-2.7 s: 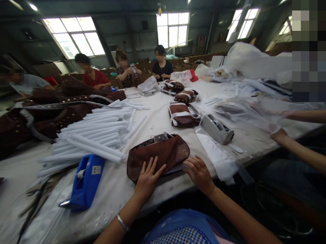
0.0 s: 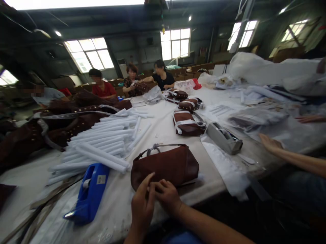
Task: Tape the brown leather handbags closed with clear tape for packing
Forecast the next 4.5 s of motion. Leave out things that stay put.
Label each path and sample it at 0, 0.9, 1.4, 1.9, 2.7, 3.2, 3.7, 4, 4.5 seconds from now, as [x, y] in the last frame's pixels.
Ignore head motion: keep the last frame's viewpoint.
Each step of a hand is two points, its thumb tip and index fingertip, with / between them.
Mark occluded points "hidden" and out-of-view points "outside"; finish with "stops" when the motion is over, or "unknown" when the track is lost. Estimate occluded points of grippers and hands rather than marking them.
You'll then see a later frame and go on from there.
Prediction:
brown leather handbag: [165, 167] [164, 175] [162, 171] [162, 168] [165, 171] [169, 171] [170, 173] [165, 175] [161, 174]
left hand: [151, 189]/[151, 178] [157, 196]/[166, 180] [172, 183]/[178, 173] [179, 180]/[180, 173] [176, 184]/[181, 175] [175, 187]/[180, 178] [172, 188]/[179, 179] [171, 192]/[177, 180] [162, 187]/[172, 178]
right hand: [152, 192]/[148, 190] [190, 177]/[179, 175] [189, 181]/[179, 176] [177, 166]/[173, 155] [197, 170]/[196, 167] unknown

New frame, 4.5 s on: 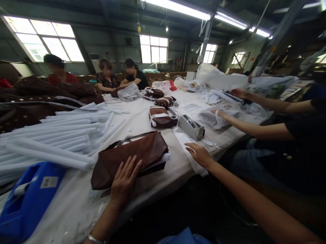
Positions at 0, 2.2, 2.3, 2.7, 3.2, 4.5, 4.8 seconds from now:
brown leather handbag: [130, 160] [133, 157] [136, 158] stops
left hand: [131, 173]/[141, 162] [136, 170]/[145, 158] [141, 169]/[148, 159] [147, 168]/[151, 159] [149, 165]/[152, 159] [141, 170]/[151, 159] [142, 169]/[151, 159]

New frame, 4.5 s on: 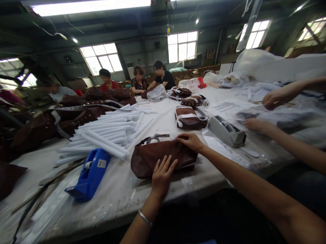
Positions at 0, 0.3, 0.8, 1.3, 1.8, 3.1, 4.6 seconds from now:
left hand: [167, 169]/[177, 160] [168, 169]/[177, 160] [168, 169]/[177, 160] [173, 172]/[184, 162] [175, 173]/[186, 164] [180, 169]/[185, 161] [179, 170]/[181, 161]
right hand: [176, 139]/[175, 139] [180, 141]/[179, 140] [190, 166]/[183, 166] [191, 173]/[184, 174] [197, 192]/[190, 182] [194, 190]/[185, 190] [181, 154]/[181, 155]

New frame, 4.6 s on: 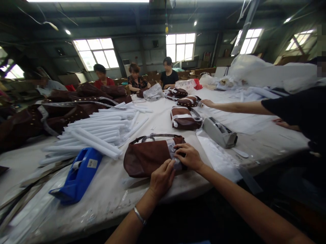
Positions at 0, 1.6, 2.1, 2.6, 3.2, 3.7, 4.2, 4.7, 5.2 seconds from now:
brown leather handbag: [154, 157] [153, 158] [152, 158] [153, 158] [154, 158] [155, 158] [154, 158] [157, 157] [146, 154]
white paper strip: [174, 155] [175, 153] [175, 153] [173, 154] [175, 159] [174, 154] [173, 157] [172, 153] [162, 143]
left hand: [173, 170]/[175, 161] [172, 167]/[177, 158] [172, 166]/[175, 154] [169, 168]/[173, 158] [169, 171]/[173, 161] [169, 172]/[174, 159] [139, 178]/[149, 167] [133, 180]/[146, 165] [136, 180]/[143, 166]
right hand: [175, 154]/[175, 155] [239, 135]/[238, 139] [248, 146]/[245, 146] [188, 164]/[190, 166] [173, 157]/[175, 152] [173, 136]/[171, 132] [170, 153]/[165, 143] [161, 173]/[164, 178] [159, 162]/[152, 161]

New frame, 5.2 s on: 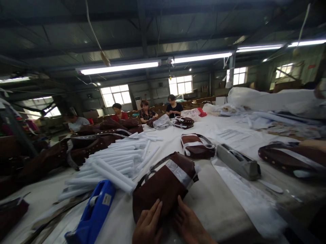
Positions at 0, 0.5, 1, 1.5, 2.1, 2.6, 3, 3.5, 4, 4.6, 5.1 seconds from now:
brown leather handbag: [164, 187] [167, 192] [168, 187] [169, 189] [168, 187] [155, 173] [154, 174] [152, 168] [177, 182] [180, 188] [179, 188]
white paper strip: [179, 174] [184, 178] [187, 176] [187, 176] [187, 176] [162, 158] [160, 159] [158, 153] [189, 170] [188, 173] [188, 173]
clear plastic strip: hidden hidden hidden hidden [215, 187] [216, 237] [197, 192] [183, 204] [192, 223] hidden hidden
left hand: [154, 222]/[161, 202] [163, 227]/[166, 206] [156, 219]/[164, 201] [157, 220]/[167, 204] [157, 221]/[166, 203] [147, 201]/[141, 186] [146, 202]/[139, 189] [143, 194]/[137, 183] [166, 207]/[175, 197] [173, 214]/[180, 205] [176, 216]/[182, 207]
right hand: [179, 196]/[170, 196] [175, 197]/[171, 197] [214, 197]/[208, 192] [241, 183]/[237, 184] [216, 208]/[211, 205] [195, 219]/[189, 202] [191, 205]/[192, 191] [169, 201]/[169, 185] [199, 208]/[198, 217] [168, 171]/[170, 171] [166, 176]/[166, 173]

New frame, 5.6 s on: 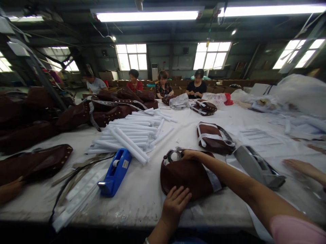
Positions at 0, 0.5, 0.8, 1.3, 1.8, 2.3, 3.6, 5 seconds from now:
white paper strip: hidden [180, 164] [183, 166] [177, 155] [185, 180] [186, 178] [186, 179] [183, 173]
clear plastic strip: hidden hidden hidden [205, 210] hidden hidden [183, 203] hidden
left hand: [185, 200]/[192, 195] [184, 197]/[192, 192] [184, 197]/[192, 192] [188, 202]/[195, 197] [181, 198]/[186, 191] [182, 197]/[191, 189] [183, 199]/[190, 193] [184, 198]/[192, 196]
right hand: [179, 159]/[180, 158] [181, 160]/[180, 156] [179, 157]/[176, 156] [172, 146]/[170, 146] [193, 190]/[186, 190] [214, 212]/[209, 201] [181, 162]/[180, 162] [198, 205]/[190, 196]

